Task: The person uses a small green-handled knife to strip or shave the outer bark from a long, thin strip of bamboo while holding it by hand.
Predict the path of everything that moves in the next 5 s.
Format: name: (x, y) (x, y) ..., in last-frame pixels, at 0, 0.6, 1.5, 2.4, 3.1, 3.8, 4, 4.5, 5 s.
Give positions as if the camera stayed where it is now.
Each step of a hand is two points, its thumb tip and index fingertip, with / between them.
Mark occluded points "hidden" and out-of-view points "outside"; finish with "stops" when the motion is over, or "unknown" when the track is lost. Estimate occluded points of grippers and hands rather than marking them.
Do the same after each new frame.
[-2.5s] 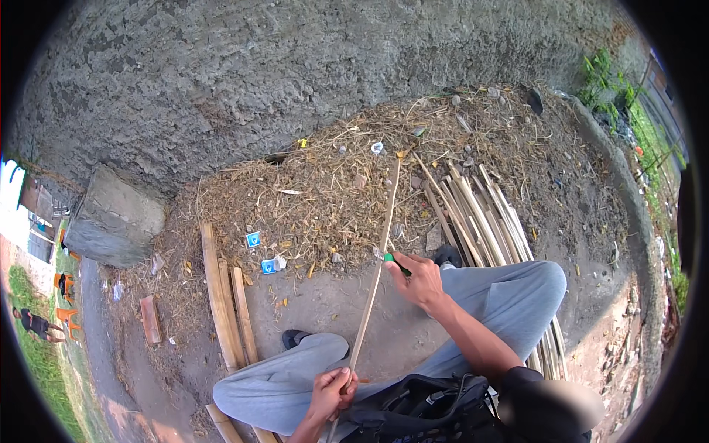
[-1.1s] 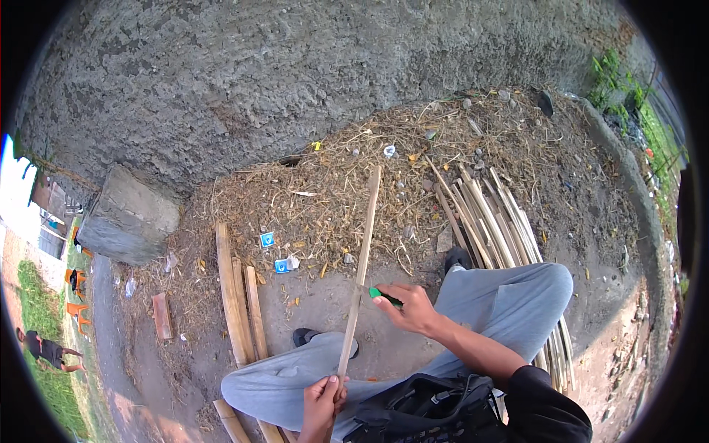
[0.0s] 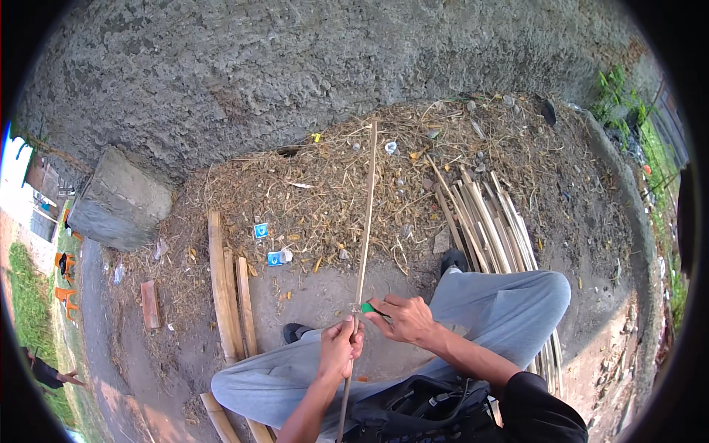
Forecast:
long thin bamboo strip: (361, 279) (363, 276) (369, 277) (374, 318) (349, 304) (347, 283) (359, 280) (364, 284) (370, 307)
small green-handled knife: (370, 309) (371, 306) (379, 284) (415, 243) (409, 260) (363, 314) (364, 312) (371, 301) (396, 266)
left hand: (348, 316)/(361, 327) (349, 315)/(362, 327) (352, 330)/(363, 344) (320, 419)/(325, 436) (322, 394)/(320, 406) (337, 331)/(347, 333) (345, 321)/(356, 326) (349, 330)/(361, 331) (335, 390)/(345, 391)
right hand: (369, 317)/(371, 304) (371, 313)/(373, 301) (379, 287)/(382, 276) (413, 247)/(415, 241) (407, 264)/(421, 243) (364, 321)/(362, 308) (364, 321)/(364, 307) (371, 309)/(373, 297) (394, 271)/(397, 262)

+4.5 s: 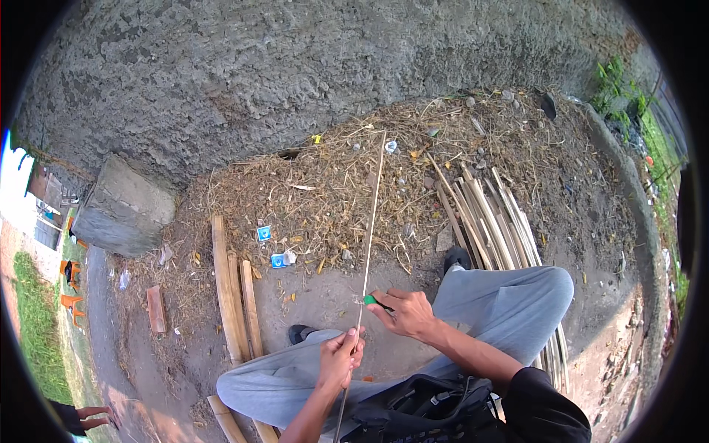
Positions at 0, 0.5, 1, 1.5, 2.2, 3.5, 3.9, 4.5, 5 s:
long thin bamboo strip: (366, 284) (372, 306) (372, 317) (371, 338) (326, 287) (361, 281) (371, 287) (369, 309) (385, 336)
small green-handled knife: (372, 300) (397, 265) (407, 246) (422, 236) (386, 271) (369, 300) (384, 282) (395, 259) (433, 229)
left hand: (352, 330)/(363, 331) (339, 390)/(348, 391) (325, 419)/(328, 439) (322, 430)/outside (323, 347)/(333, 342) (346, 325)/(360, 331) (350, 343)/(364, 350) (334, 396)/(338, 412) (319, 436)/outside
right hand: (373, 309)/(375, 296) (394, 270)/(398, 261) (407, 251)/(410, 244) (421, 240)/(425, 237) (385, 279)/(392, 269) (368, 309)/(373, 298) (381, 288)/(389, 276) (391, 266)/(396, 258) (430, 232)/(435, 232)

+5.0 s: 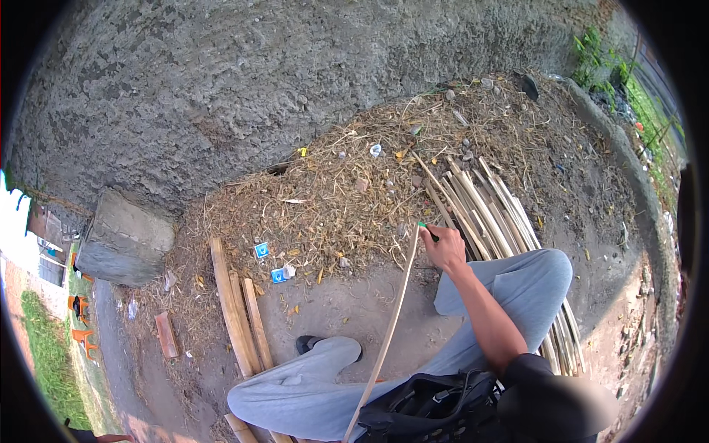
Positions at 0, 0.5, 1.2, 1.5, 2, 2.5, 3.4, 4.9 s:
long thin bamboo strip: (388, 338) (315, 318) (354, 290) (355, 289) (357, 287) (355, 288) (375, 298) (338, 279)
small green-handled knife: (423, 227) (386, 273) (366, 305) (364, 309) (365, 309) (364, 305) (389, 261) (392, 267)
left hand: (332, 442)/outside (322, 396)/(323, 392) (345, 325)/(357, 325) (346, 325)/(359, 325) (348, 328)/(361, 330) (347, 328)/(360, 330) (356, 362)/(369, 365) (335, 372)/(323, 364)
right hand: (421, 230)/(427, 229) (392, 282)/(401, 277) (367, 314)/(367, 302) (365, 318)/(366, 306) (365, 318)/(367, 306) (363, 313)/(366, 301) (386, 268)/(392, 261) (389, 274)/(392, 255)

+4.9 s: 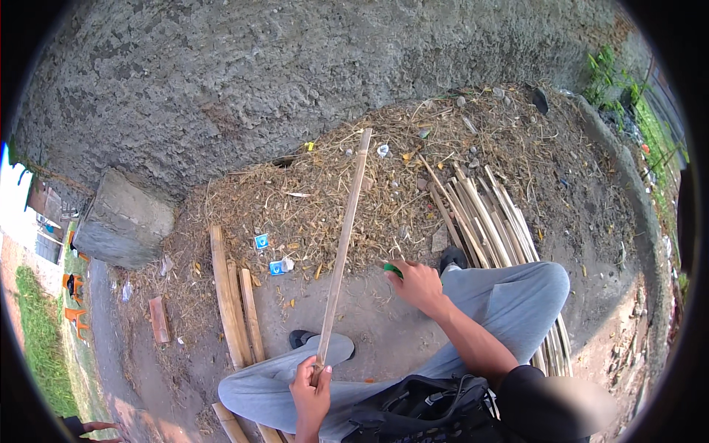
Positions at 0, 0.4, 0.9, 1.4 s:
long thin bamboo strip: (337, 277) (374, 280) (328, 286) (354, 287)
small green-handled knife: (391, 268) (389, 272) (389, 269) (365, 306)
left hand: (328, 370)/(316, 360) (341, 376)/(334, 365) (319, 369)/(318, 361) (340, 326)/(354, 331)
right hand: (387, 276)/(392, 256) (381, 279)/(390, 264) (386, 276)/(394, 265) (365, 313)/(365, 303)

